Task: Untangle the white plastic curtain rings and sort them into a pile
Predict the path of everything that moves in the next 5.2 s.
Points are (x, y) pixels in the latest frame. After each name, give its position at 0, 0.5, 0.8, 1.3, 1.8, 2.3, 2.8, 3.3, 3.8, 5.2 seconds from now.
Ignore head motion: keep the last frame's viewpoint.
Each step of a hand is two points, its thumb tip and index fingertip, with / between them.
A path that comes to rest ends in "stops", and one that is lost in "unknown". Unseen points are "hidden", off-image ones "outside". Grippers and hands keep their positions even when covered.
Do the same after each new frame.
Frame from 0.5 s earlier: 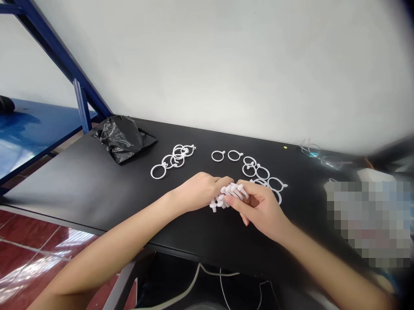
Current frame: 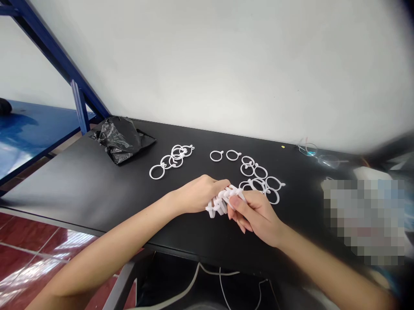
bunch of white curtain rings: (224, 200) (224, 201) (224, 202) (225, 208) (224, 210) (226, 199) (226, 196) (229, 198) (231, 192) (245, 197)
left hand: (222, 199)/(219, 199) (225, 196)/(238, 185) (229, 193)/(227, 195) (232, 197)/(239, 192) (231, 205)/(228, 202) (230, 198)/(233, 192) (224, 191)/(216, 197) (228, 193)/(219, 201) (231, 190)/(227, 191) (228, 190)/(220, 201)
right hand: (231, 196)/(233, 222) (238, 194)/(229, 221) (237, 197)/(235, 225) (237, 199)/(240, 234) (238, 208)/(236, 234) (235, 202)/(231, 218) (228, 195)/(224, 215) (236, 195)/(238, 223) (236, 196)/(232, 212) (234, 203)/(232, 224)

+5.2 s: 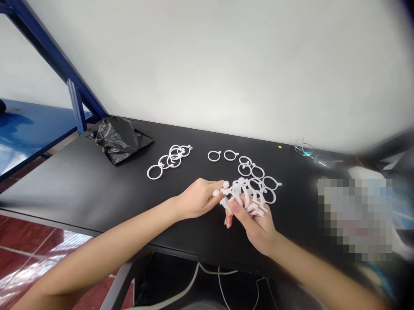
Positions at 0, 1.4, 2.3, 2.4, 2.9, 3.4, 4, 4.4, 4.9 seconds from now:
bunch of white curtain rings: (242, 196) (174, 152) (174, 155) (174, 155) (174, 155) (174, 155) (174, 155) (174, 155) hidden
bunch of white curtain rings: hidden hidden (243, 161) (242, 161) (241, 157) (239, 163) (248, 178) (244, 174) (237, 193)
left hand: (225, 190)/(217, 200) (201, 168)/(197, 170) (215, 152)/(214, 146) (214, 151)/(215, 147) (231, 150)/(231, 149) (226, 161)/(233, 163) (237, 183)/(244, 180) (231, 176)/(236, 183) (235, 186)/(236, 187)
right hand: (230, 203)/(228, 223) (189, 153)/(187, 144) (246, 163)/(245, 159) (246, 161)/(245, 157) (250, 157)/(248, 157) (252, 158)/(253, 157) (261, 170)/(263, 168) (259, 162)/(262, 161) (245, 185)/(247, 184)

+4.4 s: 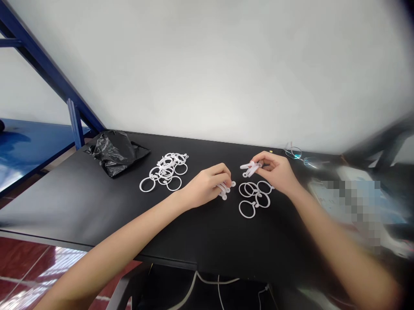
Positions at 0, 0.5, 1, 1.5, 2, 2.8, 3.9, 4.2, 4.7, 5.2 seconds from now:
bunch of white curtain rings: (237, 179) (230, 198) (228, 207) (222, 200) (223, 203) (216, 194) (230, 202) (231, 206) (226, 204) (223, 203)
left hand: (223, 182)/(229, 189) (228, 191)/(228, 192) (236, 211)/(238, 189) (229, 197)/(234, 190) (235, 202)/(233, 194) (232, 186)/(244, 179) (229, 205)/(238, 199) (230, 213)/(234, 204) (225, 204)/(231, 198) (216, 195)/(215, 201)
right hand: (250, 167)/(252, 166) (237, 190)/(238, 189) (234, 200)/(232, 194) (246, 194)/(245, 181) (223, 210)/(232, 198) (223, 213)/(227, 188) (222, 215)/(226, 224) (226, 214)/(219, 221) (229, 196)/(222, 212) (227, 201)/(229, 212)

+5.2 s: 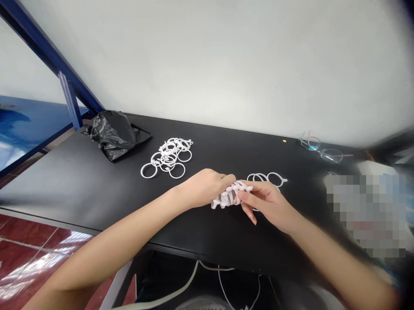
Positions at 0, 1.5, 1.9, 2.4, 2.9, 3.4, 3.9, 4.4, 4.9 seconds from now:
bunch of white curtain rings: (231, 195) (232, 194) (232, 193) (233, 199) (235, 192) (237, 188) (240, 196) (239, 192) (245, 187)
left hand: (223, 185)/(222, 192) (231, 186)/(228, 190) (231, 185)/(225, 191) (236, 195)/(232, 195) (238, 196)/(239, 184) (226, 183)/(220, 191) (238, 186)/(223, 196) (236, 193)/(239, 189) (229, 184)/(223, 190)
right hand: (237, 194)/(238, 205) (237, 195)/(245, 205) (244, 186)/(250, 206) (252, 204)/(259, 226) (236, 196)/(243, 212) (240, 190)/(238, 206) (247, 201)/(255, 228) (224, 208)/(229, 207) (239, 186)/(235, 205)

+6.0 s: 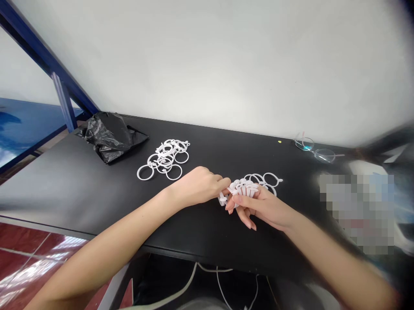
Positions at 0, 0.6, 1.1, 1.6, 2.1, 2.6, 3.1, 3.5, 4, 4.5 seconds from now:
bunch of white curtain rings: (241, 189) (246, 188) (248, 187) (244, 191) (250, 196) (247, 189) (252, 190) (257, 182) (188, 132) (164, 146)
left hand: (225, 185)/(216, 191) (225, 187)/(229, 189) (229, 186)/(224, 194) (222, 191)/(220, 196) (235, 191)/(223, 202) (230, 186)/(239, 185) (231, 184)/(223, 197) (240, 187)/(225, 195) (242, 207)/(228, 207) (241, 204)/(227, 204)
right hand: (231, 197)/(229, 210) (233, 191)/(227, 202) (234, 192)/(229, 197) (233, 192)/(230, 212) (239, 200)/(237, 221) (226, 198)/(226, 202) (241, 189)/(242, 211) (249, 184)/(248, 205) (180, 143)/(186, 151) (176, 158)/(176, 152)

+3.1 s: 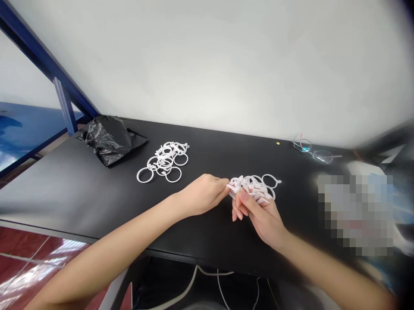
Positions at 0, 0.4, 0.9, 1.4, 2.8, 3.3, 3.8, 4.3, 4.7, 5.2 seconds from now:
bunch of white curtain rings: (250, 191) (254, 183) (187, 135) (163, 149) (172, 155) stops
small bunch of white curtain rings: (267, 184) (267, 184) (267, 184) (267, 184) (236, 185) (238, 186) (234, 186) (236, 187) (236, 190) (231, 182)
left hand: (230, 186)/(222, 198) (239, 189)/(224, 196) (241, 208)/(227, 208) (240, 206)/(226, 206) (228, 192)/(228, 188) (219, 184)/(220, 185) (227, 167)/(224, 162) (231, 171)/(230, 171) (233, 169)/(239, 179) (232, 171)/(237, 171)
right hand: (239, 191)/(241, 212) (248, 185)/(246, 207) (179, 146)/(186, 153) (175, 160)/(176, 155) (242, 185)/(239, 179) (250, 184)/(246, 178) (236, 190)/(235, 185) (238, 182)/(239, 185) (239, 183)/(239, 184) (247, 178)/(248, 178)

